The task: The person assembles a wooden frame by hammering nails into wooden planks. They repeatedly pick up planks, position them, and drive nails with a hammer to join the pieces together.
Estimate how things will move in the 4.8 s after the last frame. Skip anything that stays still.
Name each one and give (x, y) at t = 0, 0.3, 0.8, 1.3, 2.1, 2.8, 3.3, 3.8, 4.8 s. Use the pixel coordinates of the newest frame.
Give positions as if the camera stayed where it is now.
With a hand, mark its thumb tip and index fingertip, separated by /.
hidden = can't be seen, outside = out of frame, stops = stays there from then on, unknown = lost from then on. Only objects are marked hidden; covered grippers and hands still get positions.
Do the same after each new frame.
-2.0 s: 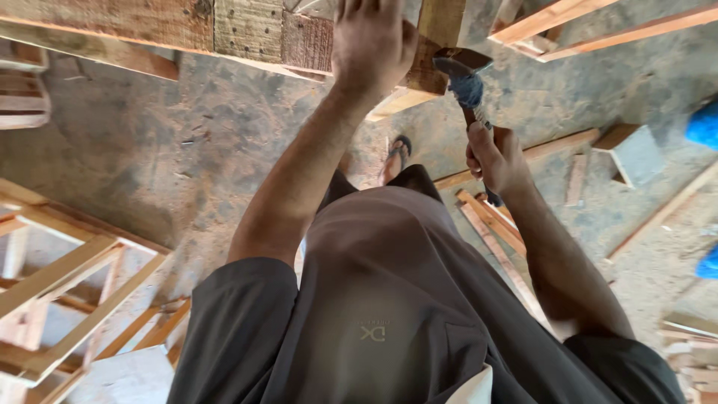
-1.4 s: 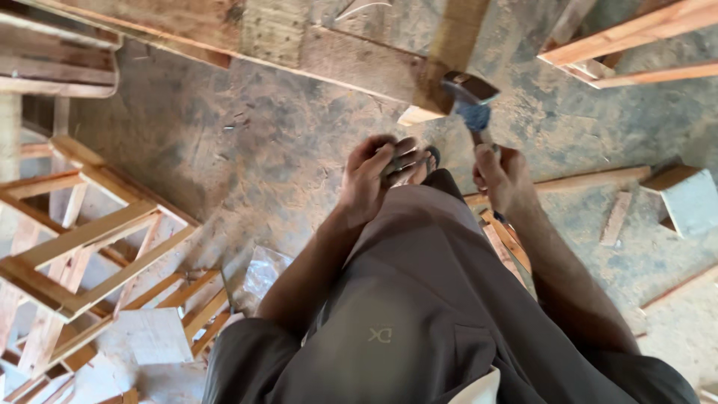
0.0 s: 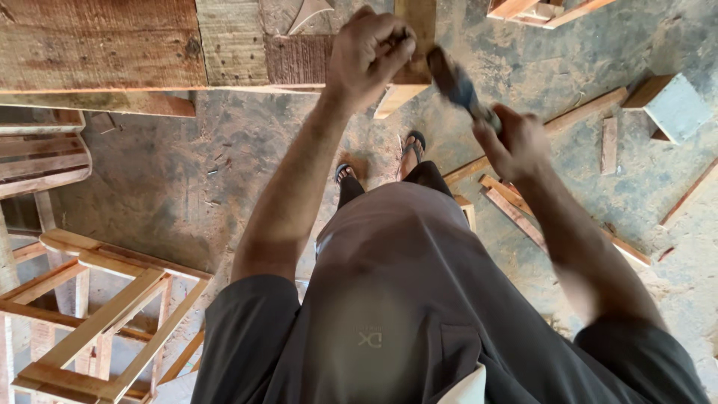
hammer with blue-wrapped wooden handle: (473, 107) (477, 145) (476, 130) (468, 135) (488, 143) (506, 143) (546, 122) (520, 115) (610, 179)
small bunch of dark nails: (398, 37) (404, 43) (400, 43) (399, 45) (409, 59) (404, 61) (413, 58) (411, 64) (397, 28)
left hand: (415, 41)/(409, 43) (413, 47)/(407, 52) (409, 49)/(403, 54) (409, 47)/(401, 51) (415, 59)/(405, 74) (407, 60)/(409, 68) (421, 57)/(414, 66) (424, 61)/(420, 66) (409, 44)/(418, 25)
right hand: (480, 123)/(491, 138) (483, 147)/(516, 139) (484, 135)/(519, 124) (478, 141)/(511, 133) (489, 163)/(487, 179) (506, 162)/(498, 171) (550, 151)/(523, 164) (528, 144)/(516, 158) (596, 147)/(579, 163)

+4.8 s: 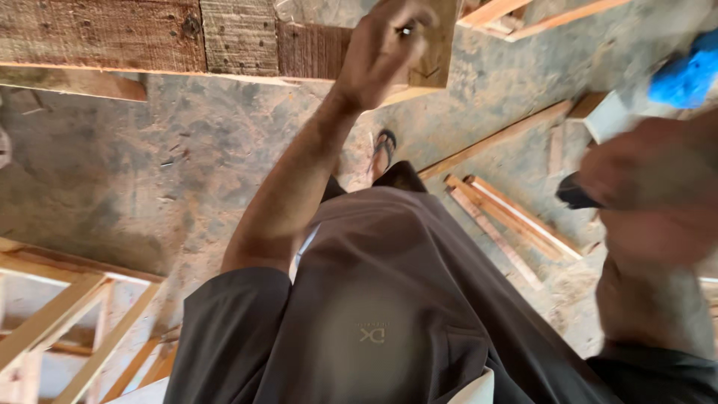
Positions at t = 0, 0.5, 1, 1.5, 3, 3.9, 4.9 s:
hammer with blue-wrapped wooden handle: (595, 189) (625, 180) (486, 123) (501, 110) (309, 205) (312, 151) (359, 112)
small bunch of dark nails: (408, 29) (423, 7) (421, 4) (417, 8) hidden hidden hidden
steel nail: hidden hidden hidden hidden hidden (410, 78) (406, 58)
left hand: (420, 47)/(428, 28) (416, 24)/(428, 9) (415, 15)/(426, 2) (411, 20)/outside unknown
right hand: (585, 159)/(565, 172) (634, 194)/(591, 194) (496, 141)/(491, 164) (493, 138)/(484, 158) (300, 209)/(272, 212) (299, 166)/(267, 141) (348, 130)/(307, 98)

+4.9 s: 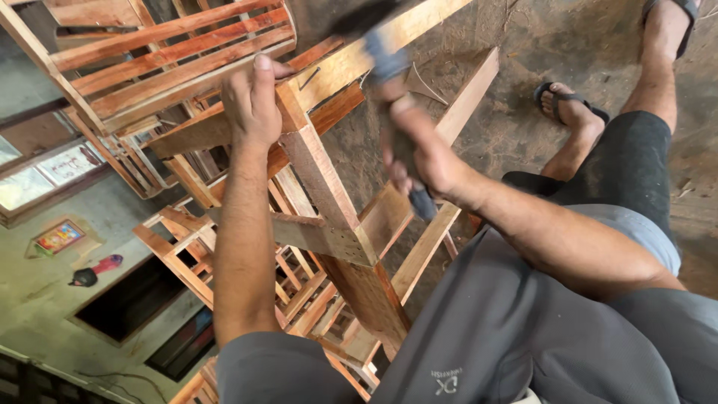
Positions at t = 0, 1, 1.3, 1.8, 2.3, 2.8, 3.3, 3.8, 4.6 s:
hammer with blue-wrapped wooden handle: (393, 92) (486, 76) (385, 92) (519, 58) (492, 128) (383, 114) (549, 148) (385, 128) (374, 138)
left hand: (261, 56)/(287, 64) (262, 55)/(282, 72) (261, 56)/(280, 72) (261, 54)/(282, 72) (256, 53)/(281, 73) (253, 53)/(278, 72) (258, 52)/(280, 72) (255, 60)/(286, 79) (246, 60)/(278, 83)
right hand: (413, 103)/(400, 154) (466, 74)/(435, 107) (416, 101)/(396, 136) (444, 105)/(419, 141) (423, 132)/(407, 164) (403, 133)/(394, 165) (405, 136)/(402, 162) (406, 142)/(393, 162) (369, 140)/(374, 162)

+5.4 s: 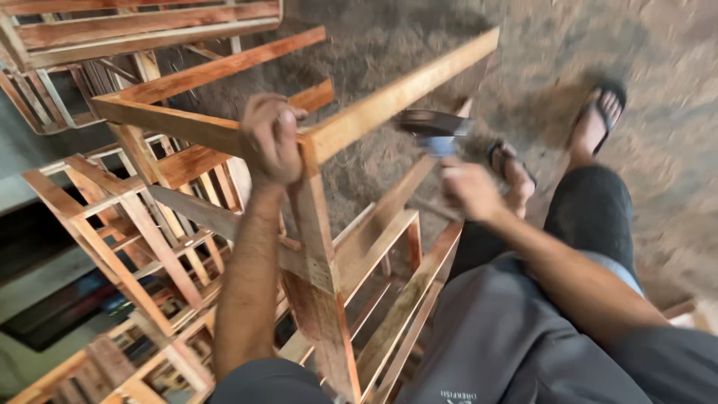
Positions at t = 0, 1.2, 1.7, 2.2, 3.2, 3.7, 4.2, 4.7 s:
hammer with blue-wrapped wooden handle: (444, 157) outside outside outside (615, 242) (499, 287) (461, 288) (468, 288)
left hand: (288, 105)/(300, 111) outside unknown
right hand: (453, 170)/(453, 186) outside/(717, 138) outside outside (613, 258)/(589, 268) (498, 302)/(488, 284) (467, 310)/(452, 291) (470, 311)/(456, 295)

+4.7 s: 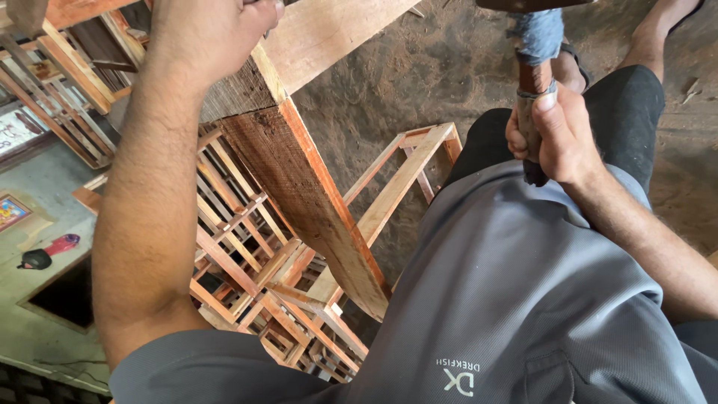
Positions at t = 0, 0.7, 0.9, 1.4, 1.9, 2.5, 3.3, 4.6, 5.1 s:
hammer with blue-wrapped wooden handle: (536, 73) (463, 48) (396, 32) (368, 60) (462, 20) (370, 73) (538, 8) (374, 92) (406, 47)
steel nail: (276, 13) (278, 22) (276, 24) (276, 33) (272, 50) stops
left hand: (275, 7)/(256, 3) (273, 27)/(267, 28) (269, 37)/(267, 29) (269, 47)/(267, 42) outside outside (191, 4)/outside (196, 10)/outside (208, 20)/(201, 2)
right hand: (549, 101)/(519, 113) (490, 73)/(452, 120) (414, 52)/(395, 109) (397, 68)/(386, 124) (464, 40)/(419, 85) (460, 31)/(411, 67) (454, 57)/(419, 74) (416, 95)/(405, 130) (442, 52)/(427, 104)

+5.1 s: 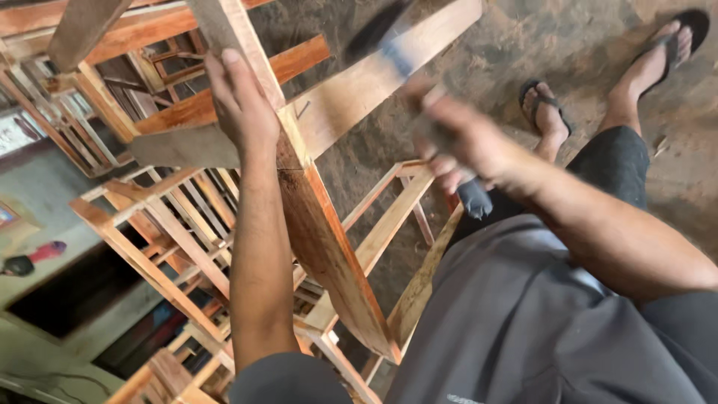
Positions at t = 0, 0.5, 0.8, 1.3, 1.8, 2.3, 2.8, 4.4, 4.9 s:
hammer with blue-wrapped wooden handle: (415, 88) (526, 68) (409, 159) (523, 119) (485, 131) (397, 154) (510, 104) outside outside
left hand: (228, 53)/(220, 35) (247, 87)/(238, 65) (254, 103)/(244, 84) (257, 113)/(248, 93) (263, 90)/(251, 71) (258, 76)/(246, 58) (254, 73)/(247, 57) unknown
right hand: (450, 94)/(434, 140) (507, 114)/(493, 112) (447, 157)/(434, 176) (474, 163)/(449, 175) (448, 170)/(426, 188) (423, 152)/(417, 180) (448, 152)/(420, 175) outside outside

